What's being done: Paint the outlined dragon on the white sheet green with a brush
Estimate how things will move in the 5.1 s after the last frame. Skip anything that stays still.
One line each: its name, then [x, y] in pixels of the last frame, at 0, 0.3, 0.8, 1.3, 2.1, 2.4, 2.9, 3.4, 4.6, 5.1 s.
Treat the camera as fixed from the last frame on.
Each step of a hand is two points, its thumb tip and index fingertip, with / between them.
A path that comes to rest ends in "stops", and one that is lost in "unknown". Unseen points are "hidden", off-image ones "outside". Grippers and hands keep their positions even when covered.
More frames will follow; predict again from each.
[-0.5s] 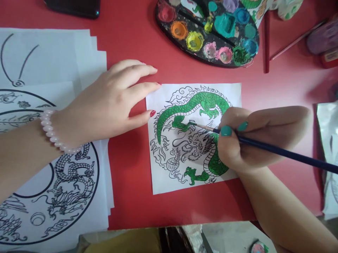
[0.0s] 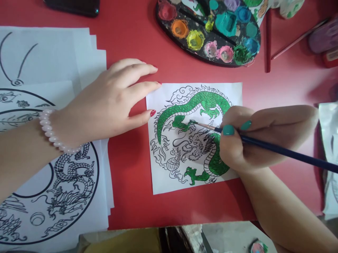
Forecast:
blue-handled paintbrush: [263, 145] [262, 145] [262, 144] [291, 128] [323, 88] [312, 92] [319, 90] outside outside [299, 154]
right hand: [217, 129]/[258, 144] [218, 130]/[259, 144] [219, 128]/[256, 144] [257, 108]/[281, 123] [266, 68]/[274, 68] [264, 69]/[270, 68] [270, 66]/[275, 66] [291, 44]/[290, 51] [275, 94]/[266, 100] [228, 133]/[245, 140]

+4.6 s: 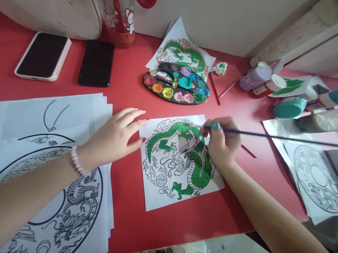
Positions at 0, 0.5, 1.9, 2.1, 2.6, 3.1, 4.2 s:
blue-handled paintbrush: [256, 134] [226, 158] [215, 152] [216, 153] [214, 153] stops
right hand: [213, 124]/[210, 127] [194, 150]/[200, 153] [193, 149]/[198, 149] stops

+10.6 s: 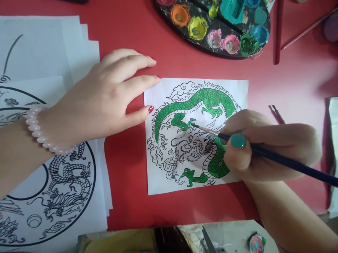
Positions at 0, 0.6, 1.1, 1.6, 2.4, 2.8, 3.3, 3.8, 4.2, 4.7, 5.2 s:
blue-handled paintbrush: [263, 155] [257, 158] [257, 159] [259, 158] [272, 161] [257, 163] [261, 163] [256, 166] [254, 168] [258, 167] [262, 167]

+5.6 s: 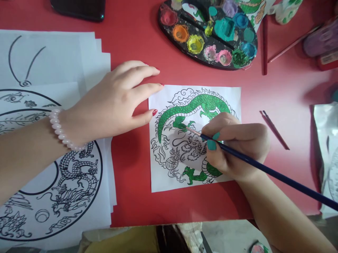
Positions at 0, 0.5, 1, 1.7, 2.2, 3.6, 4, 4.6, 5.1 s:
right hand: [203, 142]/[219, 148] [205, 143]/[222, 151] [208, 144]/[228, 150] [205, 146]/[230, 152] [212, 151]/[230, 152] [208, 152]/[229, 155] [213, 151]/[223, 154] [210, 149]/[221, 154] [211, 150]/[221, 156]

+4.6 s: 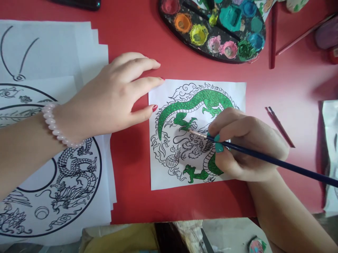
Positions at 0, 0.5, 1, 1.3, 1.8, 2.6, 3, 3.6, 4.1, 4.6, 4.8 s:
blue-handled paintbrush: [256, 154] [256, 156] [254, 157] [261, 151] [256, 149] [255, 148] [256, 144] [253, 140] [254, 140] [254, 144] [255, 143]
right hand: [213, 146]/[225, 152] [214, 148]/[225, 153] [214, 145]/[224, 151] [219, 142]/[230, 145] [213, 140]/[223, 143] [211, 138]/[220, 143] [214, 135]/[223, 141] [213, 131]/[217, 139] [213, 132]/[225, 139] stops

